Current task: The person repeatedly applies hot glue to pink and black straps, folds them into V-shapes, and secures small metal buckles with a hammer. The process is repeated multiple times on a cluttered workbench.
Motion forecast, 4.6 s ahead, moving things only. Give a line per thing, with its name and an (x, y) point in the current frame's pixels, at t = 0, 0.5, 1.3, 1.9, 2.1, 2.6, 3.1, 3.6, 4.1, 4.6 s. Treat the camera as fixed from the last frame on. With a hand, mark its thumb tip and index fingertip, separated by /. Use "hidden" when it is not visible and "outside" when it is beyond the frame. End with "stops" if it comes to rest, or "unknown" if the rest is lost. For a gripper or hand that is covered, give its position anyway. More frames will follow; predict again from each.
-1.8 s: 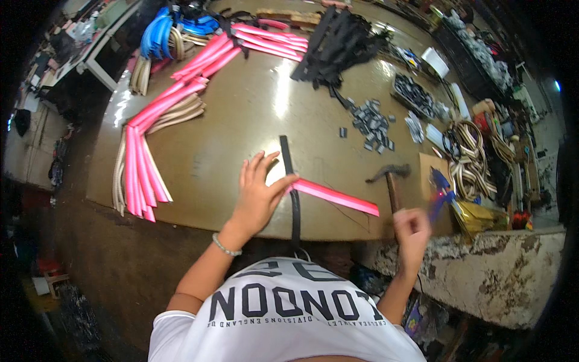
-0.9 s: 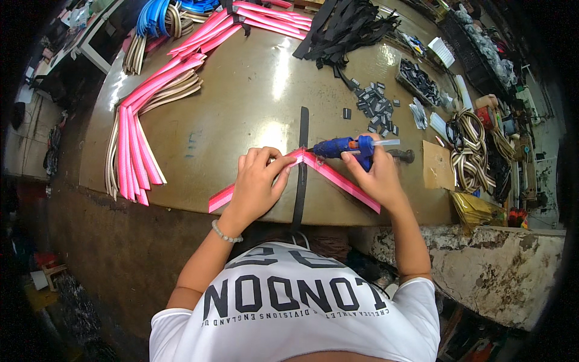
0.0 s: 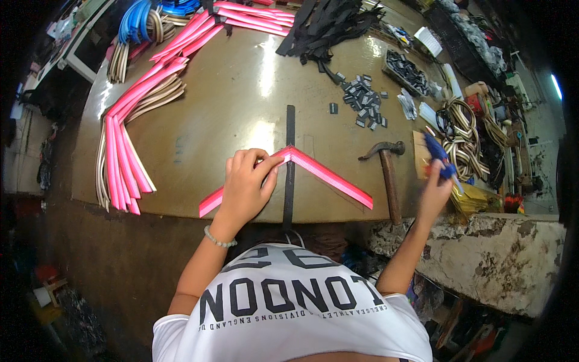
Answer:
blue hot glue gun: (439, 157) (444, 180) stops
small bunch of black-and-white labels: hidden hidden (404, 102) (407, 100) (416, 101) (380, 134) (298, 143) (287, 152) (279, 163) (268, 148)
small white printed label: hidden hidden hidden hidden hidden hidden hidden (312, 147) (308, 159) (301, 174)
left hand: (274, 172)/(280, 161) (277, 195)/(365, 227) outside outside outside (268, 181)/(321, 181) (298, 151)/(297, 152) (296, 152)/(314, 160) (270, 141)/(297, 145) (290, 164)/(291, 164)
right hand: (437, 160)/(437, 162) (384, 142)/(384, 139) (410, 101)/(413, 98) (406, 101)/(405, 107) (416, 99)/(416, 99) (386, 134)/(378, 131) (312, 151)/(308, 145) (324, 154)/(323, 149) (319, 163)/(313, 156) (305, 173)/(299, 165)

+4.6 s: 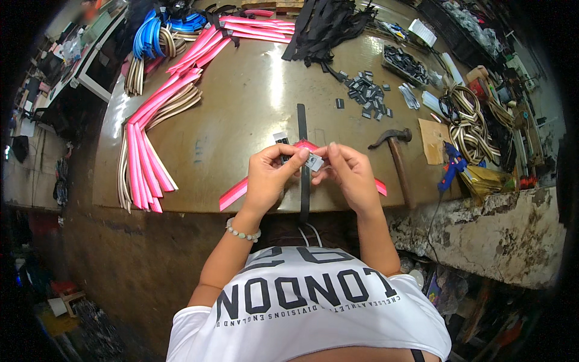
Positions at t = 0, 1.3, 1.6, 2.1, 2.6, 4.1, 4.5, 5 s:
claw hammer with wooden handle: (397, 160) (397, 160) (397, 160) (397, 160) (397, 160) (341, 145) (382, 145) (421, 165)
pink V-shaped strap: (304, 147) (304, 147) (303, 148) (304, 150) (305, 151) (302, 148) (303, 144) (293, 4)
black webbing strap: (305, 177) (305, 177) (305, 177) (305, 177) (323, 150) (298, 117) (296, 114) (253, 59)
small bunch of black-and-white labels: (282, 141) (279, 149) (277, 142) (277, 140) (280, 141) (257, 143) (278, 131) outside
small white printed label: (314, 162) (304, 157) (300, 150) (301, 147) (297, 149) (297, 149) (295, 144) hidden
left hand: (303, 153)/(305, 155) (298, 161)/(293, 160) (297, 153)/(290, 153) (295, 155)/(291, 151) (295, 155)/(293, 150) (276, 147)/(277, 138) (299, 150)/(289, 143) (287, 4)/(284, 4)
right hand: (318, 160)/(312, 154) (309, 157)/(309, 158) (304, 149)/(309, 151) (319, 168)/(331, 162) (310, 140)/(308, 134) (326, 156)/(328, 154) (383, 149)/(383, 152) (431, 159)/(416, 162)

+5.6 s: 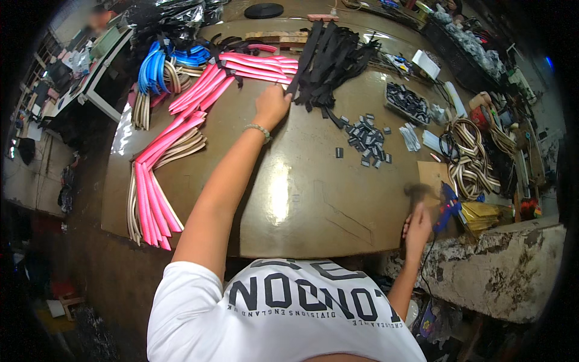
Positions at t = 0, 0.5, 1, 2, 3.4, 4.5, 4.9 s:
blue hot glue gun: (449, 205) (449, 205) (449, 205) (449, 205) (449, 205) (453, 198) (330, 188)
claw hammer with wooden handle: (416, 206) (401, 211) stops
black webbing strap: hidden (283, 128) (294, 160) (271, 164) (289, 176) (292, 183) (292, 178)
black webbing strap: (299, 71) (292, 131) (298, 146) (300, 179) hidden hidden hidden
small bunch of black-and-white labels: (265, 101) (270, 163) (261, 181) (244, 214) (252, 220) (269, 224) (271, 227)
left hand: (291, 97)/(282, 94) (295, 174)/(292, 181) (281, 227)/(275, 229) (266, 219)/(262, 222) (276, 230)/(272, 232) (289, 242)/(290, 223) (290, 243)/(290, 225)
right hand: (421, 204)/(417, 203) (313, 182)/(294, 187) (297, 62)/(294, 65) (278, 121)/(290, 100) (289, 123)/(285, 126) (446, 192)/(452, 197) (332, 198)/(340, 188)

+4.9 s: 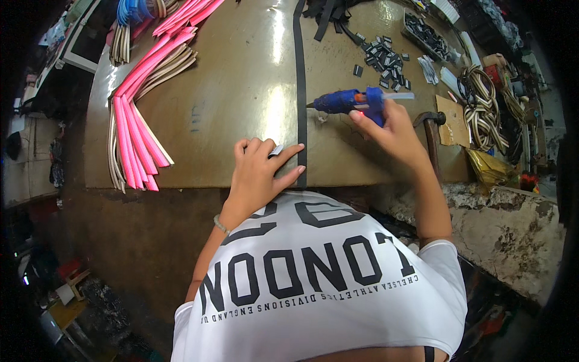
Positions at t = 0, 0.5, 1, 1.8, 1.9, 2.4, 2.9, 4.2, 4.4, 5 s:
blue hot glue gun: (351, 102) (343, 106) (407, 77) (466, 137) (466, 137) (466, 137) (466, 137) (340, 94) (341, 108) (347, 122)
pink V-shaped strap: hidden hidden hidden (118, 80) (146, 48) (303, 103) (301, 111) (302, 112) stops
small bunch of black-and-white labels: (276, 150) (279, 151) (270, 149) (90, 107) (109, 102) (261, 95) (263, 100) (276, 110) stops
left hand: (299, 170)/(300, 148) (299, 169)/(300, 148) (301, 168)/(295, 137) (118, 89)/(110, 91) (142, 66)/(141, 60) (292, 107)/(282, 106) (289, 114)/(280, 110) (291, 121)/(295, 111) stops
right hand: (352, 115)/(358, 107) (344, 120)/(351, 110) (403, 97)/(412, 83) (446, 144)/(439, 125) (431, 127)/(425, 93) (315, 106)/(315, 99) (311, 118)/(308, 108) (339, 103)/(351, 87) (339, 120)/(351, 105) (342, 129)/(357, 116)

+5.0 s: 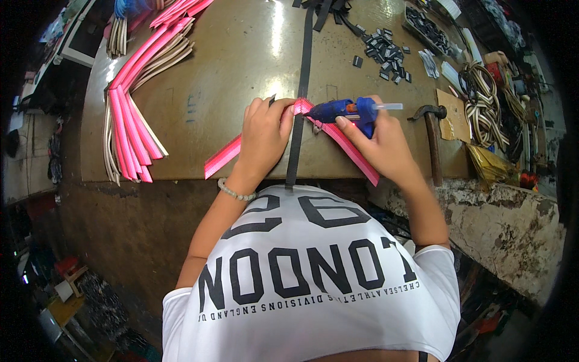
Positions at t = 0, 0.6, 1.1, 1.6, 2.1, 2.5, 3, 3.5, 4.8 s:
blue hot glue gun: (346, 111) (360, 121) (465, 140) stops
claw hammer with wooden handle: (433, 137) (433, 137) (433, 137) (433, 137) (433, 137) (433, 137) (433, 137) (433, 137) (426, 123)
black webbing strap: (303, 87) (303, 87) (303, 87) (303, 87) (303, 87) (303, 87) (303, 87) (305, 89) (303, 68)
small bunch of black-and-white labels: (272, 99) (271, 100) (272, 97) (258, 124) (278, 115) (261, 94) (263, 101) (275, 102) (257, 112)
small black folded tag: hidden hidden hidden (339, 89) (310, 125) (299, 110) stops
left hand: (292, 112)/(294, 102) (293, 112)/(292, 104) (295, 110)/(292, 103) (284, 118)/(288, 119) (305, 116)/(304, 119) (292, 107)/(283, 103) (293, 112)/(291, 103) (296, 115)/(296, 104) (282, 118)/(283, 107)
right hand: (341, 119)/(357, 107) (370, 129)/(377, 118) (433, 124)/(433, 132) (348, 94)/(342, 83) (320, 123)/(315, 112) (326, 118)/(320, 111) (303, 185)/(295, 161) (314, 104)/(321, 102) (407, 123)/(419, 117)

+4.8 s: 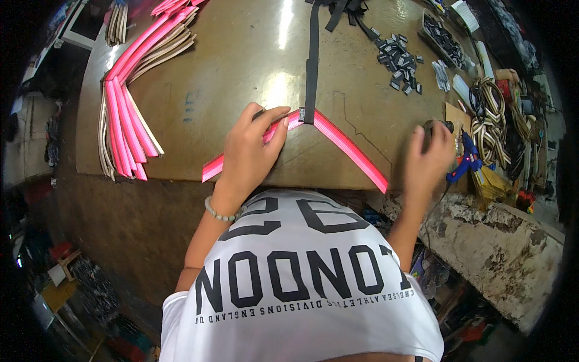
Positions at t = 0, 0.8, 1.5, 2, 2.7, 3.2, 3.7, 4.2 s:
blue hot glue gun: (468, 158) (468, 158) (468, 158) (468, 158) (468, 158) (468, 158) (468, 158) (409, 105)
claw hammer with wooden handle: (432, 140) (345, 128) (433, 134) stops
black webbing strap: (312, 72) (312, 72) (310, 57) (311, 68) (308, 149) (309, 155) (310, 141) (310, 141)
pink V-shaped strap: (308, 116) (309, 115) (298, 92) (312, 121) (309, 116) (310, 109) (310, 111) (314, 106)
small bunch of black-and-white labels: (259, 114) (280, 129) (300, 144) (274, 97) hidden hidden hidden hidden
left hand: (284, 123)/(286, 110) (293, 131)/(286, 117) (320, 134)/(324, 139) (302, 116)/(296, 113) (297, 114)/(297, 104) (299, 113)/(308, 96) (297, 119)/(308, 106) (297, 120)/(303, 108)
right hand: (412, 136)/(425, 130) (347, 144)/(355, 144) (298, 89)/(292, 99) (302, 75)/(295, 76) (313, 130)/(305, 114) (315, 148)/(304, 141) (442, 153)/(448, 166) (411, 116)/(413, 113)

